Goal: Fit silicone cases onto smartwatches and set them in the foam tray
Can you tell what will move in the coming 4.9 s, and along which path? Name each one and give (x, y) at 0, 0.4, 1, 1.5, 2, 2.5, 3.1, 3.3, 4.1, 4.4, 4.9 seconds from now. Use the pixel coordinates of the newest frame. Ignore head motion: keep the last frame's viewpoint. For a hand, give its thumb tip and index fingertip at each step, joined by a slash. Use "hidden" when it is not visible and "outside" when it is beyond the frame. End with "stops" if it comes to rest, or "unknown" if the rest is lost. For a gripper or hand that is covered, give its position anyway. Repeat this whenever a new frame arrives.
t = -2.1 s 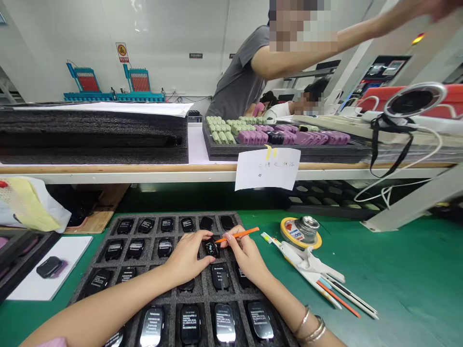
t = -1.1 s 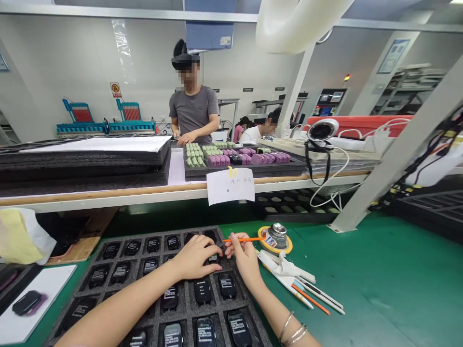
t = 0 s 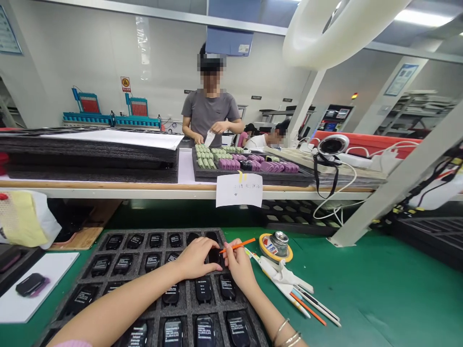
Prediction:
orange plastic pry tool: (239, 245) (238, 247) (227, 239) (218, 253) (218, 257) (245, 254) (244, 250) (243, 252) (247, 250) (230, 266) (221, 275)
black smartwatch: (203, 289) (207, 294) (201, 271) (193, 277) (194, 273) (194, 273) hidden hidden (199, 271) stops
black smartwatch: (227, 286) (227, 286) (227, 286) (227, 286) (227, 286) (227, 286) (218, 270) (218, 269) (223, 270) hidden hidden
black smartwatch: (205, 333) (205, 333) (205, 333) (205, 333) (205, 333) (205, 333) (205, 333) (205, 333) (208, 303) (199, 307) (197, 299)
left hand: (221, 271)/(220, 251) (213, 310)/(216, 293) (213, 282)/(206, 272) (197, 286)/(200, 276) (197, 288)/(197, 264) (195, 284)/(199, 264) (219, 280)/(222, 268) (219, 280)/(221, 267) (216, 329)/(211, 318) (199, 325)/(205, 309) (200, 328)/(198, 297)
right hand: (221, 243)/(220, 246) (224, 240)/(221, 246) (219, 228)/(213, 228) (206, 250)/(209, 258) (204, 253)/(207, 263) (229, 247)/(226, 254) (234, 246)/(229, 252) (232, 249)/(228, 255) (235, 247)/(231, 254) (218, 264)/(214, 273) (209, 277)/(208, 287)

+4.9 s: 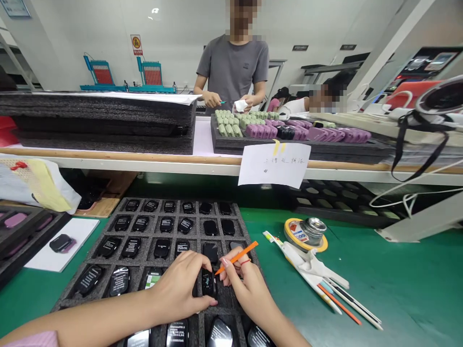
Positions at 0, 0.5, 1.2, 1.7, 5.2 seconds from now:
orange plastic pry tool: (237, 257) (235, 261) (281, 255) (270, 262) hidden
left hand: (210, 301)/(209, 274) (210, 300)/(207, 276) (252, 312)/(250, 285) (241, 303)/(240, 269) unknown
right hand: (222, 258)/(221, 267) (220, 262)/(219, 270) (267, 248)/(260, 254) (251, 260)/(250, 271) unknown

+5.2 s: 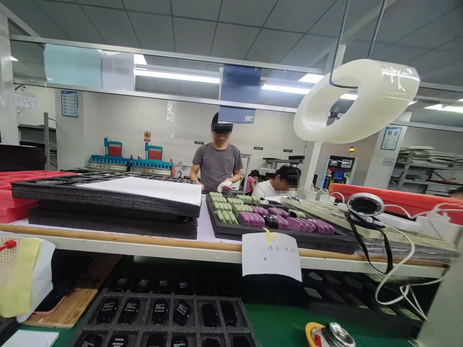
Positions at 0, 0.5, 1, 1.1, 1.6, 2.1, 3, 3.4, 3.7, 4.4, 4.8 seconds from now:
orange plastic pry tool: hidden hidden outside outside outside outside outside outside outside (204, 268) (201, 269)

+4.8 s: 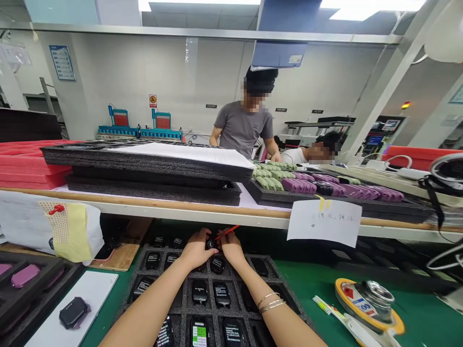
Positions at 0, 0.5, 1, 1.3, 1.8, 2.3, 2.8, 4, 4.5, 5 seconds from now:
orange plastic pry tool: (228, 231) (226, 231) (225, 229) (214, 229) (212, 233) (209, 233) (212, 231) (213, 249) (240, 249) (235, 251)
black smartwatch: hidden hidden (196, 242) (191, 245) (189, 248) (188, 245) (192, 244) hidden hidden hidden
black smartwatch: (200, 279) (200, 279) (200, 279) (200, 279) (200, 279) (200, 279) (200, 279) (191, 268) hidden hidden
left hand: (215, 244)/(213, 235) (211, 242)/(208, 232) (200, 249)/(200, 240) (197, 250)/(196, 243) (199, 254)/(199, 248) (196, 247)/(195, 238) (200, 249)/(198, 243) (199, 278)/(196, 254) (232, 285)/(230, 279) (223, 278)/(220, 262)
right hand: (215, 231)/(216, 229) (213, 230)/(214, 229) (212, 227)/(212, 225) (199, 226)/(200, 225) (200, 229)/(200, 227) (197, 232)/(197, 231) (200, 228)/(200, 227) (198, 248)/(196, 246) (227, 243)/(224, 242) (222, 248)/(218, 247)

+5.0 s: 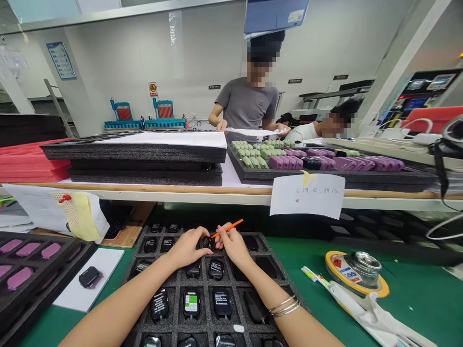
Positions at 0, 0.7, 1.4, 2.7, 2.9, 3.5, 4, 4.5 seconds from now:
orange plastic pry tool: (227, 228) (233, 228) (214, 244) (241, 247) (237, 249) (236, 251) (217, 276) (213, 280)
left hand: (213, 251)/(212, 238) (211, 253)/(207, 254) (192, 280)/(195, 271) (218, 282)/(220, 267) (218, 280)/(218, 266) (212, 266)/(212, 267) (189, 320)/(192, 303) (194, 327)/(190, 289)
right hand: (214, 227)/(213, 226) (216, 226)/(215, 225) (199, 242)/(197, 245) (224, 244)/(222, 248) (222, 245)/(220, 251) (221, 247)/(219, 254) (201, 274)/(201, 281) (196, 283)/(201, 290)

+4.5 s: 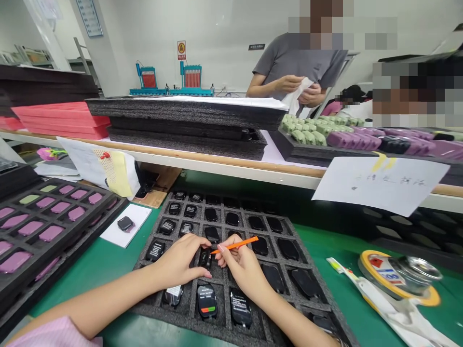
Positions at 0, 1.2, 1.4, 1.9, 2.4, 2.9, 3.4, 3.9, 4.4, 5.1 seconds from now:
orange plastic pry tool: (235, 245) (271, 252) (270, 253) (269, 255) (261, 271) (238, 287) (291, 285) (285, 295) (282, 299) (204, 266)
left hand: (212, 276)/(211, 248) (243, 284)/(242, 266) (244, 283)/(243, 267) (240, 283)/(240, 254) (210, 322)/(214, 305) (210, 324)/(205, 296) (239, 326)/(237, 307) (247, 328)/(254, 314) (246, 342)/(244, 301) (173, 309)/(180, 292)
right hand: (220, 244)/(221, 250) (255, 249)/(252, 257) (252, 249)/(251, 257) (250, 253)/(249, 259) (238, 266)/(235, 271) (218, 285)/(218, 297) (263, 275)/(257, 279) (263, 289)/(259, 301) (259, 291)/(257, 304) (187, 265)/(188, 275)

